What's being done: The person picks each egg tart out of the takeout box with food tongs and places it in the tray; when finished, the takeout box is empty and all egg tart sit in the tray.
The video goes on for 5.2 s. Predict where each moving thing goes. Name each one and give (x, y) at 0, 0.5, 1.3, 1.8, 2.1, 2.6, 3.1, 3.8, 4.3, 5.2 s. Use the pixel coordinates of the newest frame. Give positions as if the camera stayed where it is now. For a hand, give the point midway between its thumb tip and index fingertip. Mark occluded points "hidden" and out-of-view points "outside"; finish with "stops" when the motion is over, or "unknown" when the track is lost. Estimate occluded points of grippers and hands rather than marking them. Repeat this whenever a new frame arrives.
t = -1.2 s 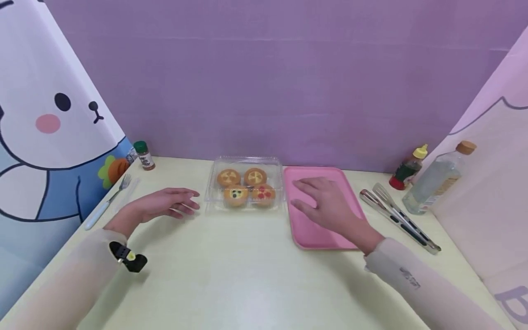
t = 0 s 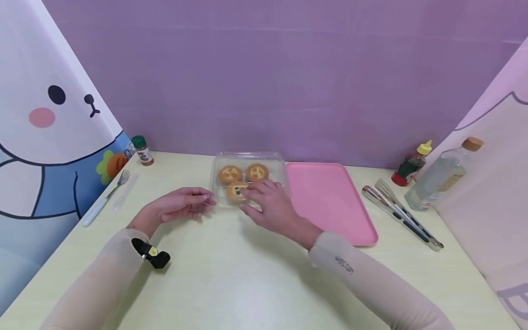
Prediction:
right hand: (238, 199) (224, 203) (213, 201) (210, 200) (211, 200) (211, 199) (212, 198) (212, 196) (210, 183) (210, 177)

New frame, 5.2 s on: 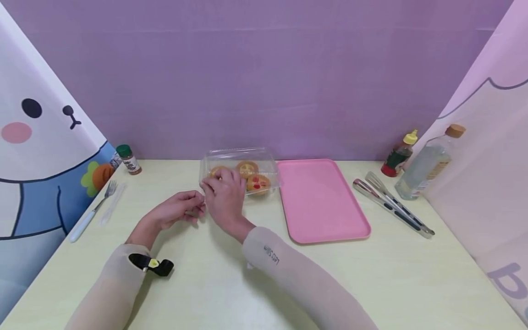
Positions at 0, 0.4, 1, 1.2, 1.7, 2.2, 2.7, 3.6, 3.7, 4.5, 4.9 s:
clear plastic clamshell takeout box: (238, 174) (240, 172) (243, 170) (243, 167) (242, 162) stops
right hand: (199, 181) (199, 161) (196, 146) (196, 142) (197, 132) (216, 130) (270, 127) (276, 143) (276, 143) (276, 142) (291, 138)

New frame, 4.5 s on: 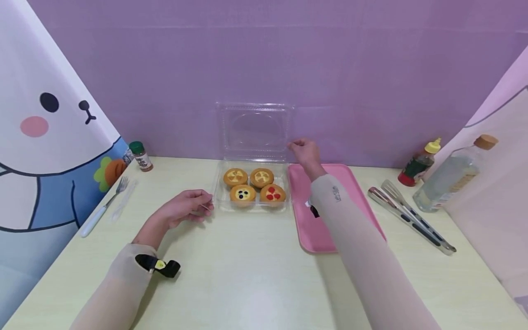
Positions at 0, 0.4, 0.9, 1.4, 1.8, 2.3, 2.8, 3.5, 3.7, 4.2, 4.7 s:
metal food tongs: (410, 216) (410, 216) (410, 216) (410, 216) (410, 216) (409, 214) (409, 213) (393, 195) (384, 191) (352, 187) (326, 183)
right hand: (289, 145) (305, 141) (372, 174) (405, 207) (409, 219) (411, 220) (412, 218) (396, 204) (386, 198) (358, 191) (331, 189)

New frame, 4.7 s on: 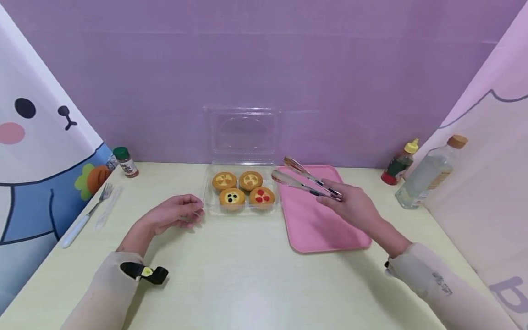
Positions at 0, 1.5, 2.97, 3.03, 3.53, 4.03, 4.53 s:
metal food tongs: (314, 183) (260, 179) stops
right hand: (318, 190) (257, 181) stops

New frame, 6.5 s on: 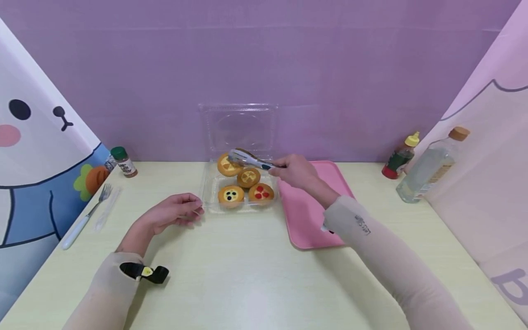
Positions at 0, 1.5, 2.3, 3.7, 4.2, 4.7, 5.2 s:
metal food tongs: (264, 164) (326, 173) (323, 179) (313, 171) (293, 177) (281, 178) (278, 178)
egg tart with yellow fruit topping: (229, 164) (296, 168) (291, 176) stops
right hand: (267, 167) (334, 178) (328, 183) (317, 176) (295, 182) (282, 183) (279, 184)

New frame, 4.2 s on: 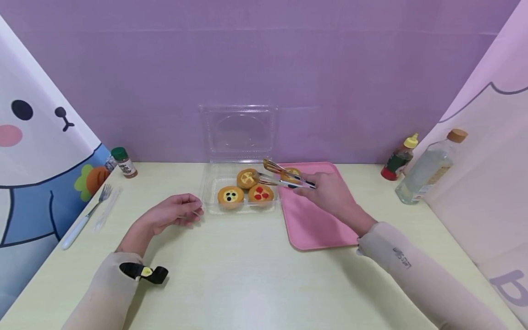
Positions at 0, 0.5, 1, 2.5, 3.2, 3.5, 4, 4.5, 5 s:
metal food tongs: (292, 178) (281, 179) (278, 179) stops
right hand: (294, 183) (282, 184) stops

